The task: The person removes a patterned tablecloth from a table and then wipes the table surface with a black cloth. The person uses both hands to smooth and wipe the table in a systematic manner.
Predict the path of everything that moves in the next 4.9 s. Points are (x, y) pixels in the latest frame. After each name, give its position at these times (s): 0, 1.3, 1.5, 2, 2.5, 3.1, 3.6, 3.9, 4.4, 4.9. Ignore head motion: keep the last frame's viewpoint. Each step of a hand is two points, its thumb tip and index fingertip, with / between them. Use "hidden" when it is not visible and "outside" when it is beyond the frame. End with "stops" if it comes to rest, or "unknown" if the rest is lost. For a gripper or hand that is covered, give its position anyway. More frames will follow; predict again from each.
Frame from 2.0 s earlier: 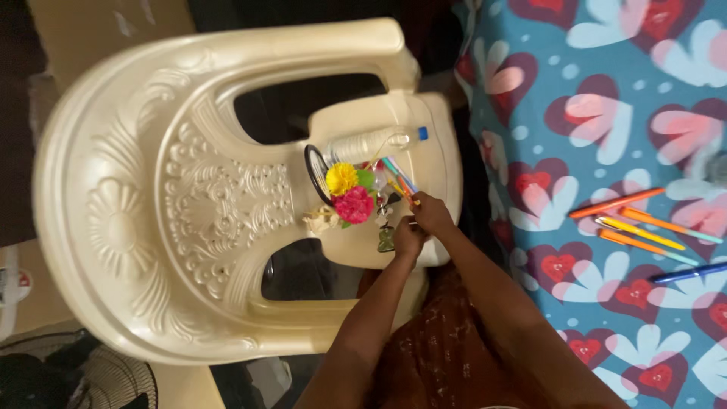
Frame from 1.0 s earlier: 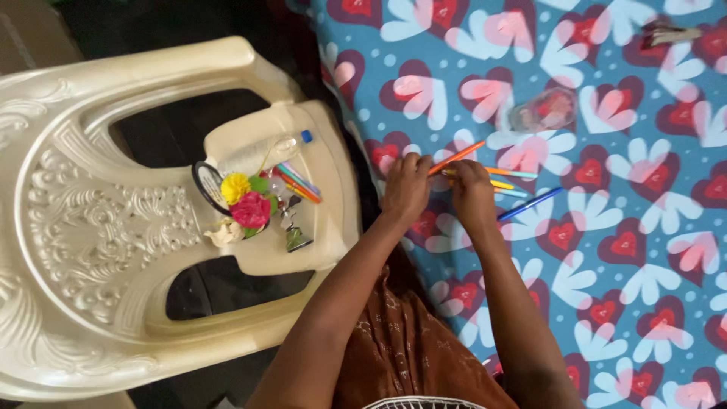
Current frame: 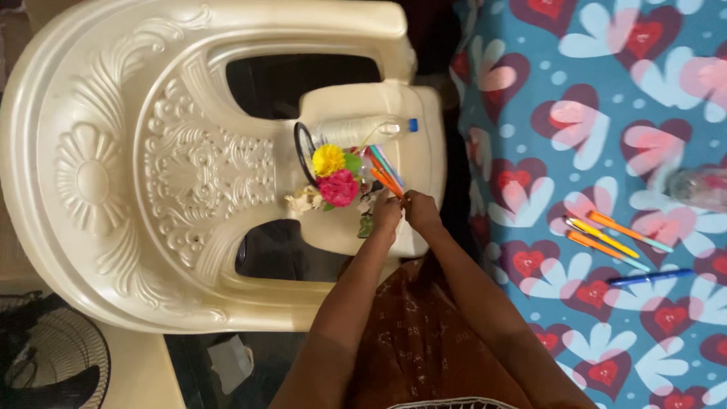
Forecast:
red-orange pen: (389, 184) (382, 158) (382, 158) (382, 158) (382, 158) (382, 158) (382, 158) (382, 158) hidden hidden
yellow pen: (603, 237) (607, 221) (608, 211) (405, 161) (398, 163) (391, 149) stops
orange and teal pen: (629, 232) (629, 232) (629, 232) (629, 232) (629, 232) (629, 232) (626, 202) (605, 185) (408, 161) (386, 158)
left hand: (397, 199)/(399, 190) (578, 210)/(589, 203) (570, 196)/(581, 192) (416, 183)/(401, 165) (411, 185)/(407, 178) (489, 197)/(501, 187) (585, 189)/(594, 185) (576, 160)/(586, 154) (385, 141)/(393, 140) (392, 185)/(392, 170)
right hand: (403, 203)/(404, 202) (631, 239)/(633, 226) (629, 232)/(632, 219) (418, 192)/(416, 185) (414, 188)/(414, 182) (534, 191)/(534, 182) (626, 214)/(625, 199) (618, 198)/(618, 188) (428, 184)/(429, 175) (391, 176)/(392, 170)

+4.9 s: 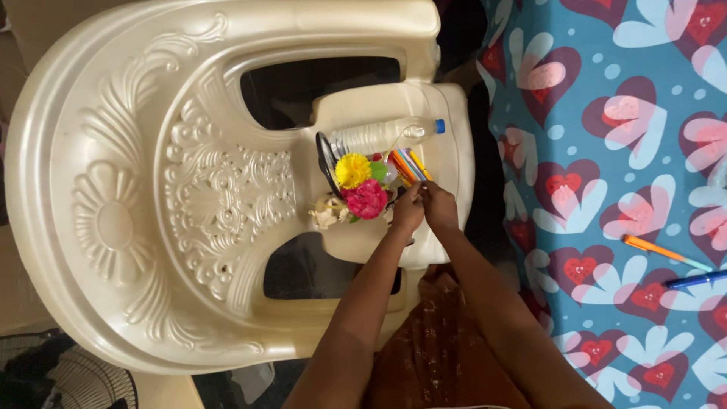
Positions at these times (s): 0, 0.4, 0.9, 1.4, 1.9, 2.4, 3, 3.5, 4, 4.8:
orange and teal pen: (667, 252) (667, 252) (658, 231) (597, 203) (410, 172) (407, 181) (391, 177) stops
blue pen: (699, 278) (699, 278) (699, 278) (699, 278) (699, 278) (699, 278) (699, 278) (636, 231) (586, 184) (390, 163)
left hand: (420, 197)/(419, 180) (434, 196)/(437, 185) (599, 238)/(616, 235) (589, 210)/(582, 200) (420, 192)/(415, 179) (416, 203)/(412, 188) (580, 228)/(601, 217) (606, 244)/(609, 235) (578, 197)/(577, 190) (404, 191)/(400, 176)
right hand: (422, 189)/(422, 183) (459, 201)/(456, 191) (651, 239)/(654, 220) (605, 226)/(607, 209) (429, 198)/(428, 195) (420, 198)/(419, 187) (642, 238)/(639, 223) (631, 260)/(634, 246) (598, 217)/(599, 200) (403, 192)/(399, 180)

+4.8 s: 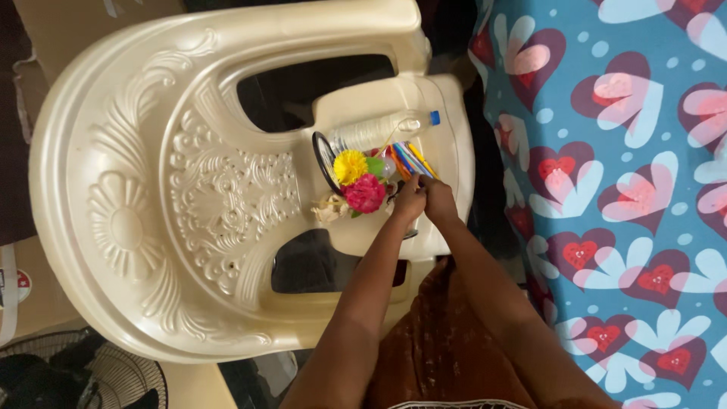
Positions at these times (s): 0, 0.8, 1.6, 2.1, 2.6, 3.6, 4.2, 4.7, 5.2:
clear drinking glass: hidden outside (656, 140) (400, 161) (314, 198) (331, 193) hidden hidden hidden
left hand: (424, 188)/(419, 174) (707, 157)/outside (621, 167)/(648, 154) (396, 183)/(383, 160) (303, 201)/(299, 188) (329, 185)/(321, 177) (532, 217)/(531, 207) (640, 269)/(654, 241) (704, 192)/outside
right hand: (423, 190)/(418, 178) outside (656, 174)/(670, 166) (409, 182)/(407, 173) (328, 214)/(323, 204) (342, 210)/(338, 199) (515, 249)/(513, 237) (654, 289)/(650, 278) (722, 217)/(723, 205)

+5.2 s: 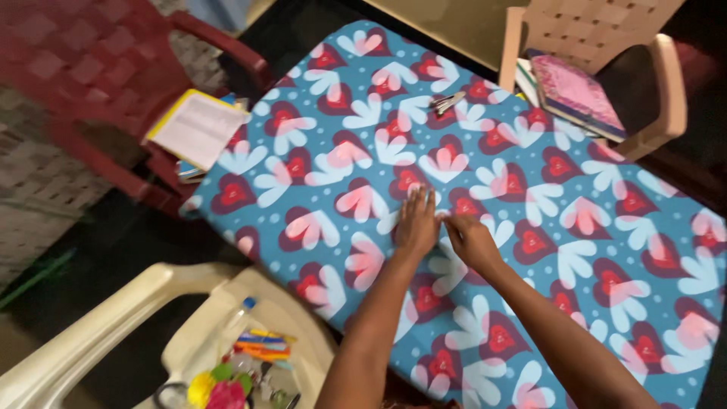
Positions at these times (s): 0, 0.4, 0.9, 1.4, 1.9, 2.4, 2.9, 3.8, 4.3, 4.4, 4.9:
metal stapler: (448, 103) (448, 103) (435, 112) (433, 161) (396, 310) outside (293, 402) (236, 401) stops
left hand: (442, 215)/(431, 190) (423, 144)/(419, 116) (423, 126)/(429, 119) (418, 168)/(421, 161) (385, 299)/(386, 292) (294, 407)/(300, 396) (298, 399)/(298, 399) (271, 408)/(270, 399) (449, 393)/(452, 386) (476, 399)/(479, 390) (488, 385)/(485, 375)
right hand: (449, 227)/(445, 219) (429, 148)/(432, 130) (422, 146)/(425, 122) (435, 191)/(442, 170) (402, 309)/(399, 284) outside/(310, 397) (313, 400)/(312, 398) (301, 401)/(300, 388) (521, 403)/(523, 389) outside/(559, 396) outside/(544, 401)

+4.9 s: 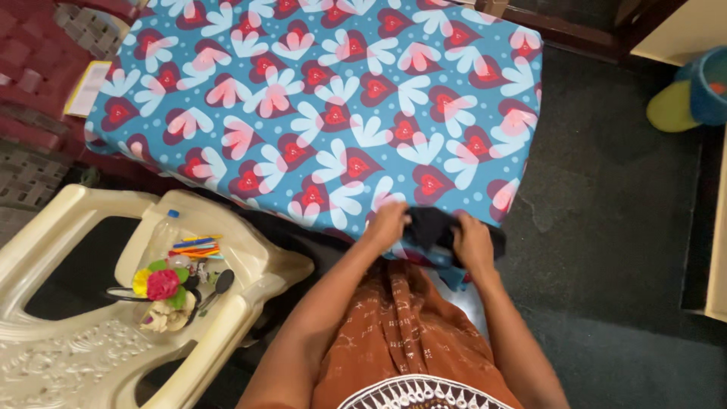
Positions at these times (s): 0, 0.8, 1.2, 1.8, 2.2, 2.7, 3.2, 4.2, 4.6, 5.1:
black cloth: (449, 233) (381, 123) (424, 158) (366, 139) (427, 149) (398, 140) (347, 86) (358, 145) (393, 157) (404, 169)
left hand: (408, 218)/(406, 211) (359, 159)/(351, 131) (403, 184)/(396, 155) (352, 184)/(326, 164) (434, 190)/(432, 161) (371, 159)/(378, 138) (339, 113)/(330, 92) (351, 174)/(346, 155) (407, 205)/(391, 178) (395, 220)/(401, 201)
right hand: (453, 227)/(457, 218) (376, 152)/(379, 124) (415, 183)/(424, 156) (359, 176)/(350, 155) (430, 179)/(427, 156) (382, 168)/(379, 147) (359, 118)/(357, 106) (365, 190)/(367, 168) (410, 176)/(416, 175) (397, 184)/(415, 161)

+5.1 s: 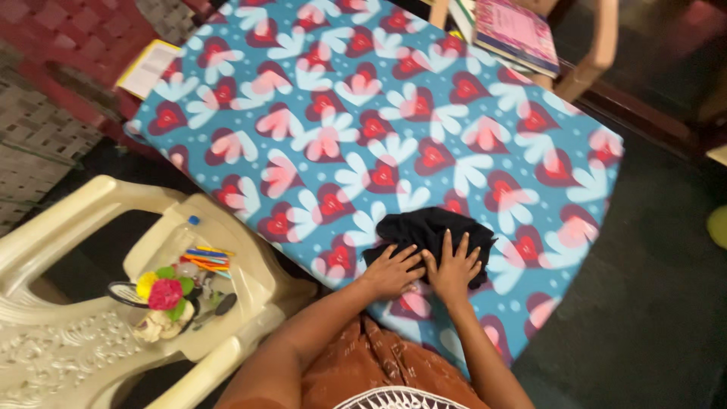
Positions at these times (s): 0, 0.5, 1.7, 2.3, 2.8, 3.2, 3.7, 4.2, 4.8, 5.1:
black cloth: (434, 242) (339, 151) (424, 153) (412, 203) (400, 222) (464, 243) (395, 158) (260, 83) (368, 29) (356, 84)
left hand: (414, 291)/(423, 271) (337, 186)/(337, 165) (424, 200)/(421, 174) (376, 223)/(376, 203) (419, 289)/(411, 266) (447, 286)/(471, 267) (369, 183)/(377, 159) (243, 101)/(225, 75) (356, 60)/(346, 63) (344, 77)/(335, 59)
right hand: (423, 253)/(446, 231) (338, 158)/(358, 132) (439, 198)/(442, 180) (400, 255)/(396, 232) (440, 246)/(447, 235) (502, 274)/(527, 260) (374, 186)/(385, 160) (269, 120)/(261, 105) (366, 75)/(369, 57) (368, 150)/(362, 137)

